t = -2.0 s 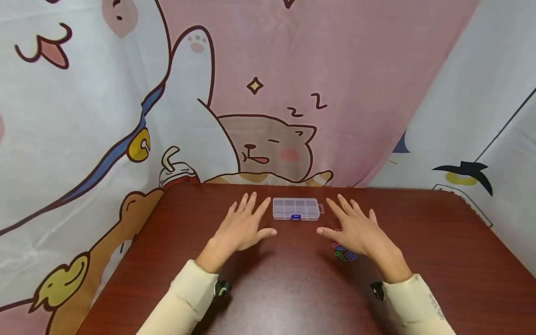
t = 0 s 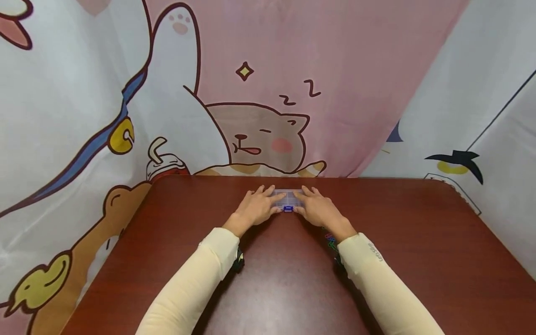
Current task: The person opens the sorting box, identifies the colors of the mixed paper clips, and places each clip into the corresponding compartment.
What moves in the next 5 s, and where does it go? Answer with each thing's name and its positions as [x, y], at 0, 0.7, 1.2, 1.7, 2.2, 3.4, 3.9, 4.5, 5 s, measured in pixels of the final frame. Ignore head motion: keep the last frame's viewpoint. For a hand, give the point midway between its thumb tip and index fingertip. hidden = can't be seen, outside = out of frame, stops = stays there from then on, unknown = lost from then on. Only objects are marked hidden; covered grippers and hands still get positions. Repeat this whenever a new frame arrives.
left hand: [289, 201] [286, 202] [286, 202] [287, 203] [286, 203] [286, 204] [281, 195] [273, 199] [273, 198]
right hand: [300, 201] [297, 206] [296, 209] [296, 209] [294, 212] [296, 201] [296, 203] [296, 200] [296, 189]

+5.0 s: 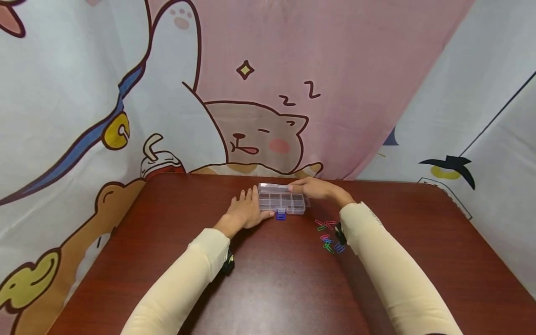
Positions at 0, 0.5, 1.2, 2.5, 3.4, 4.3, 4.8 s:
right hand: [293, 189] [293, 188] [300, 169] [306, 167] [342, 193] [340, 216] [340, 221]

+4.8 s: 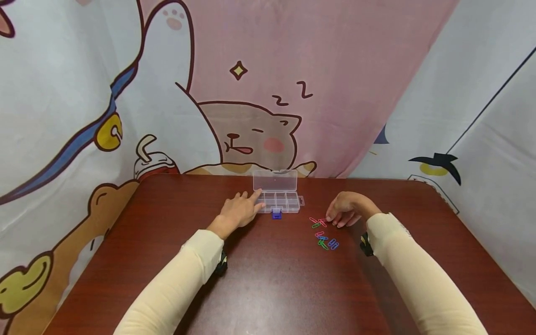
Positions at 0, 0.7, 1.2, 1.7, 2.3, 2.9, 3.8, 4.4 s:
red paper clip: [323, 220] [323, 220] [324, 220] [325, 217] [319, 195] [307, 188] [292, 206] [292, 206]
right hand: [333, 219] [333, 221] [332, 222] [334, 217] [326, 198] [313, 190] [305, 192] [310, 195]

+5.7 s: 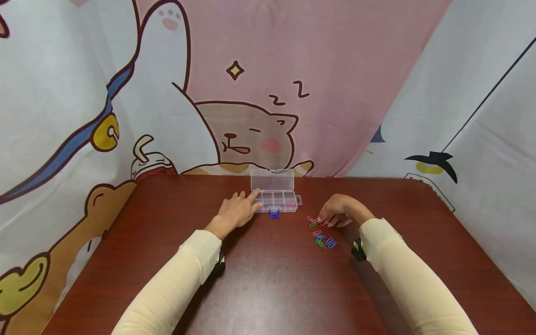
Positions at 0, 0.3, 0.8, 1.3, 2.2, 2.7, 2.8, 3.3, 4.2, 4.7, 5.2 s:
red paper clip: [320, 222] [320, 222] [320, 223] [320, 222] [319, 207] [310, 198] [309, 197] [295, 194] [291, 205] stops
right hand: [324, 220] [325, 223] [324, 223] [325, 223] [325, 211] [316, 202] [315, 202] [301, 197] [300, 197] [308, 200] [318, 209]

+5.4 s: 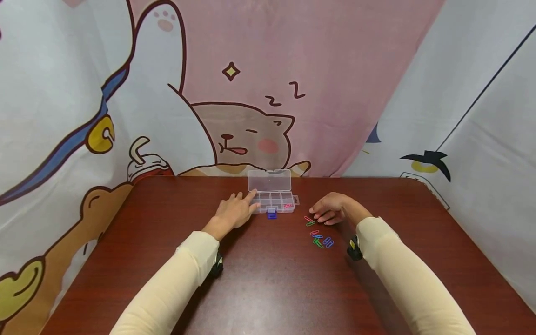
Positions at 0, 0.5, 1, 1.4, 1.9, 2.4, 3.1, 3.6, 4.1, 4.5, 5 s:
red paper clip: [308, 219] [308, 219] [308, 219] [308, 219] [307, 217] [300, 204] [292, 192] [286, 204] stops
right hand: [316, 212] [314, 217] [313, 221] [316, 220] [313, 219] [307, 207] [298, 194] [296, 195] [298, 194] [302, 197] [314, 208]

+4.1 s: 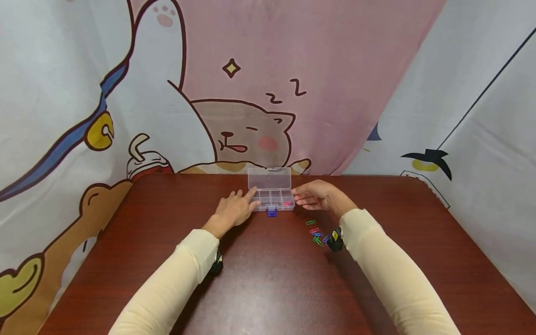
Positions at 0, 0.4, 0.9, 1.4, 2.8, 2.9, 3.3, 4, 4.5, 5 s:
green paper clip: [311, 222] [311, 222] [311, 222] [311, 222] [310, 220] [308, 215] [296, 194] [290, 190] [286, 195] [286, 195]
right hand: [298, 193] [302, 196] [314, 206] [318, 219] [318, 219] [317, 215] [304, 196] [298, 190] [296, 188] [299, 192]

